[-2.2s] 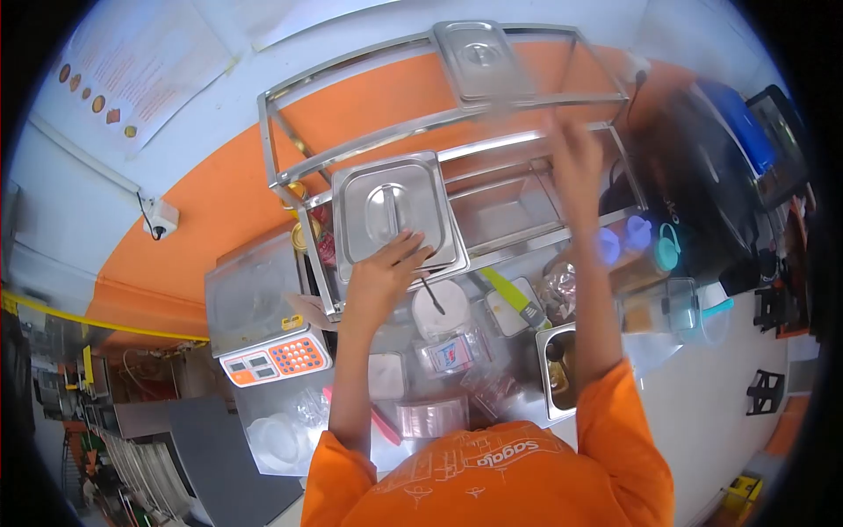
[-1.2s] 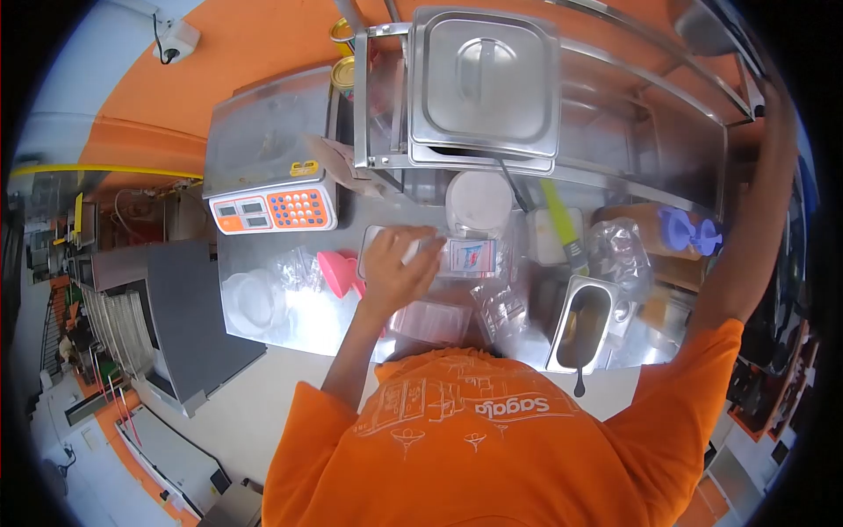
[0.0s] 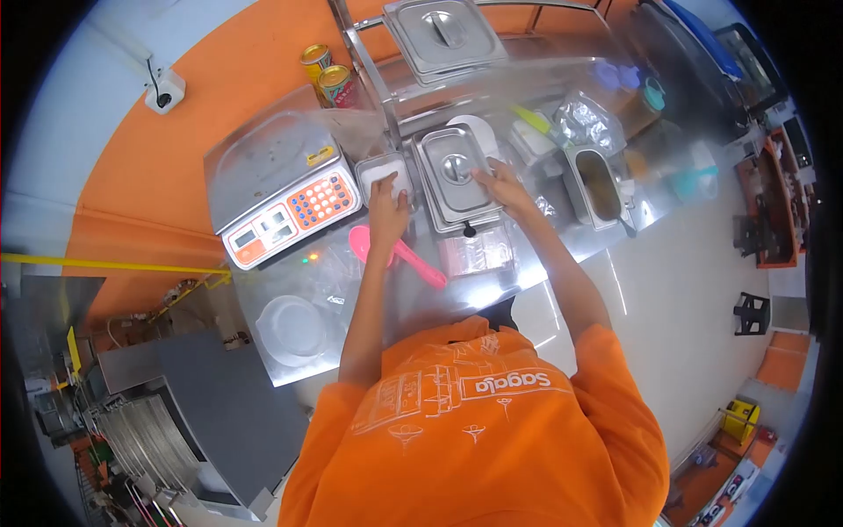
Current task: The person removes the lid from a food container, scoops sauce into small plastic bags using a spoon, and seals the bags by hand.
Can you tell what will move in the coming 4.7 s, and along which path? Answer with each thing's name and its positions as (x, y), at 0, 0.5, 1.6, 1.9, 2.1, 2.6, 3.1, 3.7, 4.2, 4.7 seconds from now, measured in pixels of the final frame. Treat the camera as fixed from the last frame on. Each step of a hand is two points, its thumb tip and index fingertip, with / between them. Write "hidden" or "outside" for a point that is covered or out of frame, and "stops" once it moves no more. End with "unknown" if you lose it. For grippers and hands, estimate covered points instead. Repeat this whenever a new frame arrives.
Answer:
small steel pan lid: (456, 170) (450, 172) (495, 151) stops
black long-handled spoon: (469, 231) (459, 231) (450, 194) stops
stack of clear zip bags: (476, 252) (476, 252) (492, 243) (500, 244) (503, 246) (510, 240) (486, 243) (479, 247) stops
small clear zip bag: hidden hidden hidden hidden hidden hidden hidden hidden (503, 234) (512, 211)
left hand: (407, 194)/(395, 172) (425, 208)/(411, 196) (506, 258)/(500, 222) (514, 258)/(508, 223) (517, 260)/(509, 228) (512, 257)/(502, 223) (499, 257)/(491, 221) (507, 253)/(498, 226) (512, 241)/(498, 222) (512, 211)/(508, 208)
right hand: (472, 170)/(476, 167) (469, 168)/(476, 166) (522, 187)/(518, 175) (522, 239)/(520, 232) (522, 246)/(524, 239) (537, 230)/(538, 228) (550, 210)/(552, 201) (516, 222)/(519, 221) (542, 209)/(543, 205) (533, 241)/(534, 235)

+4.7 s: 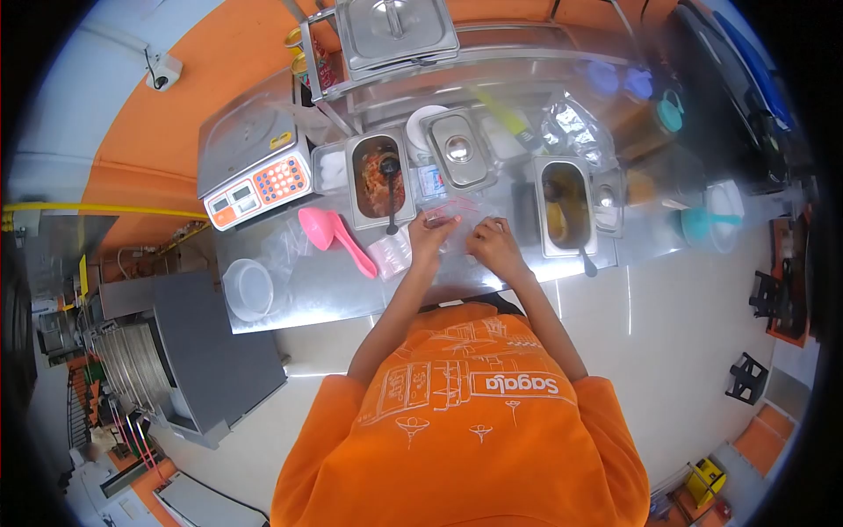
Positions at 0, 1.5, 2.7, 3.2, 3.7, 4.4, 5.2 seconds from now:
black long-handled spoon: (391, 188) (391, 188) (391, 188) (391, 188) (391, 188) (391, 188) (406, 178)
small clear zip bag: (452, 217) (347, 284) (388, 282) (379, 284) (362, 258) (343, 251) (350, 240)
left hand: (451, 217)/(449, 213) (339, 280)/(340, 276) (389, 284)/(393, 289) (360, 280)/(359, 290) (354, 247)/(341, 247) (361, 252)/(340, 221) (364, 235)/(350, 222)
right hand: (470, 253)/(473, 247) (348, 294)/(354, 288) (397, 294)/(402, 287) (396, 278)/(400, 278) (376, 271)/(379, 265) (351, 251)/(350, 225) (396, 163)/(404, 167)

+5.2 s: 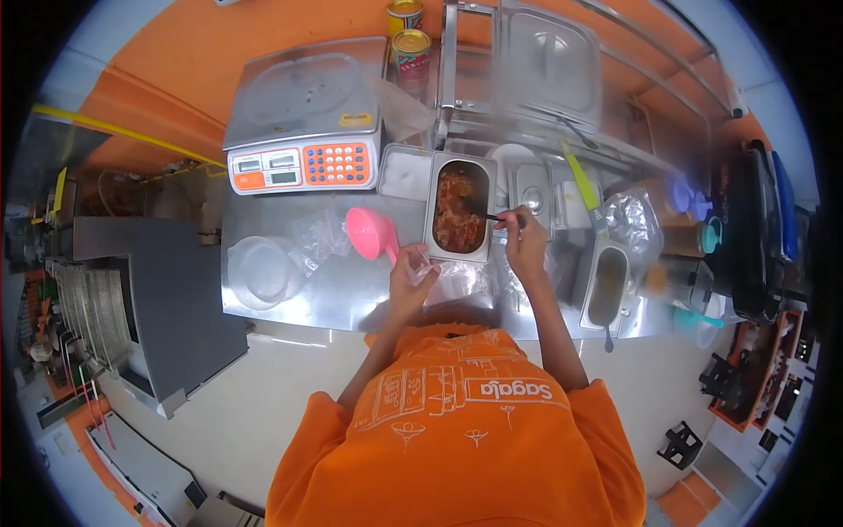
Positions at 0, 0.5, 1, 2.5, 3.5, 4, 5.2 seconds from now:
black long-handled spoon: (485, 216) (483, 239) (464, 229) (481, 227) (503, 220) (515, 204) (511, 227)
small clear zip bag: (420, 269) (419, 266) (423, 261) (425, 257) (413, 243) (444, 203) (472, 207)
left hand: (437, 269)/(425, 249) (436, 262)/(425, 246) (436, 257)/(429, 240) (436, 256)/(429, 240) (421, 248)/(417, 227) (443, 216)/(446, 188) (484, 223)/(474, 190)
right hand: (504, 213)/(505, 217) (498, 242)/(498, 244) (472, 247)/(475, 247) (487, 230)/(490, 228) (564, 218)/(544, 221) (595, 221)/(577, 221) (545, 267)/(553, 257)

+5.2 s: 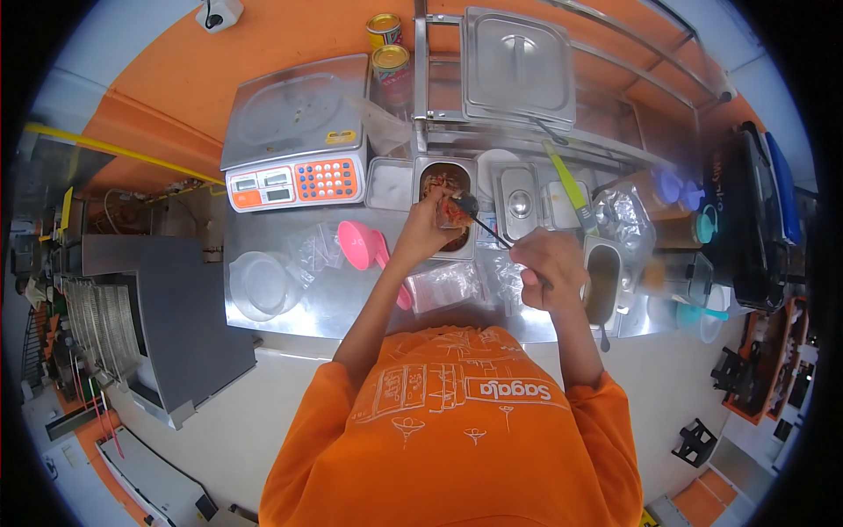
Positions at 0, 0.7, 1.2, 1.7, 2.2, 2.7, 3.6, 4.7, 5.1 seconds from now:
black long-handled spoon: (487, 229) (512, 214) (508, 217) (504, 213) (501, 224) (507, 223) (519, 225) (524, 222) (538, 206)
small clear zip bag: (450, 213) (449, 210) (442, 202) (447, 218) (447, 231) (440, 231) (443, 232) (476, 200) (473, 193)
left hand: (464, 228)/(452, 196) (462, 228)/(433, 196) (453, 216)/(427, 190) (457, 232)/(432, 194) (451, 248)/(441, 203) (449, 259)/(441, 208) (453, 261)/(449, 217) (466, 226)/(507, 158) (467, 221)/(496, 157)
right hand: (508, 264)/(517, 254) (597, 248)/(571, 236) (593, 243)/(569, 237) (584, 249)/(557, 230) (588, 254)/(560, 235) (598, 242)/(571, 231) (622, 212)/(595, 215) (596, 230)/(578, 231) (616, 231)/(595, 226)

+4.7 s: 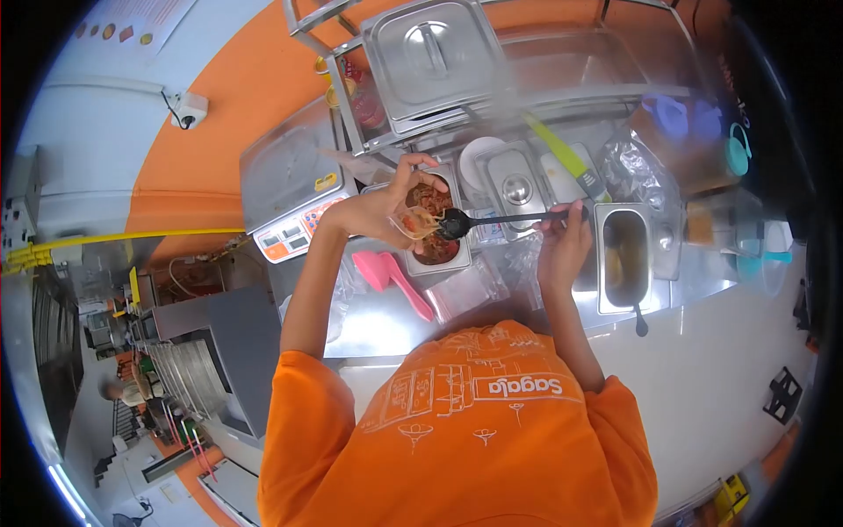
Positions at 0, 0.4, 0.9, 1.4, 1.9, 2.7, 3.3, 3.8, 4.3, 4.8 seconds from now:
black long-handled spoon: (493, 220) (496, 202) (452, 250) (422, 259) (420, 234) (463, 208) (470, 217) (463, 195) (429, 228) (455, 191)
small clear zip bag: (415, 221) (421, 211) (402, 227) (397, 237) (397, 223) (369, 216) (365, 225) (383, 219) (387, 220) (375, 219)
left hand: (414, 250)/(436, 166) (424, 241)/(434, 166) (419, 258)/(410, 185) (419, 254)/(387, 190) (416, 240)/(383, 183) (391, 223)/(348, 191) (386, 233)/(342, 202) (401, 225)/(361, 194) (408, 232)/(367, 190) (395, 232)/(355, 195)
right hand: (582, 204)/(560, 211) (602, 201)/(574, 201) (461, 358)/(469, 308) (403, 376)/(412, 322) (421, 325)/(419, 275) (487, 202)/(481, 207) (488, 193)/(482, 206) (548, 179)/(515, 184) (455, 300)/(447, 261) (536, 191)/(501, 193)

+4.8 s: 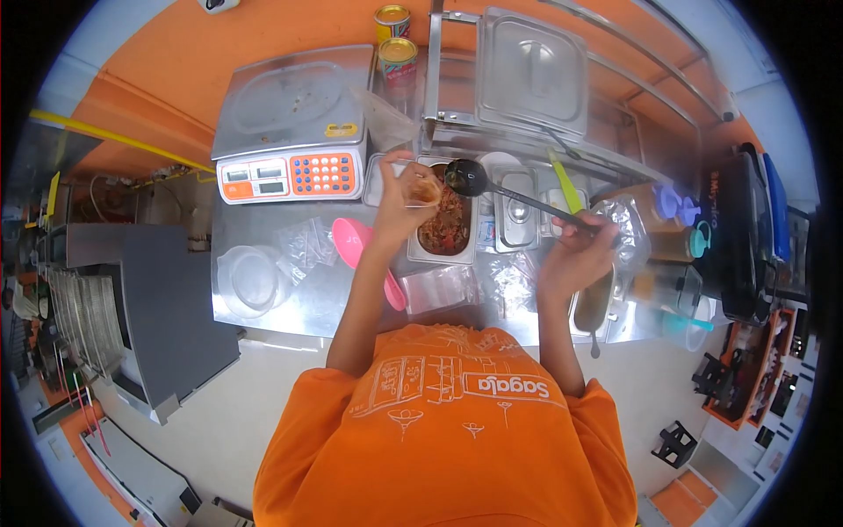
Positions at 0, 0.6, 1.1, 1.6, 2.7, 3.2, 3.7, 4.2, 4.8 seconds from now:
black long-handled spoon: (507, 194) (475, 228) stops
small clear zip bag: (421, 190) (457, 325) (530, 353) (502, 335) (537, 355) (516, 344) (421, 329) (342, 322) (300, 316)
left hand: (436, 211)/(410, 157) (471, 348)/(446, 227) (519, 344)/(509, 315) (490, 322)/(490, 316) (535, 336)/(527, 323) (511, 329)/(494, 311) (410, 317)/(383, 302) (333, 314)/(306, 303) (301, 309)/(278, 308)
right hand: (619, 227)/(585, 216) (498, 317)/(532, 267) (540, 356)/(541, 343) (513, 348)/(516, 341) (542, 367)/(542, 365) (523, 356)/(529, 352) (434, 335)/(440, 328) (354, 324)/(358, 324) (307, 322)/(307, 319)

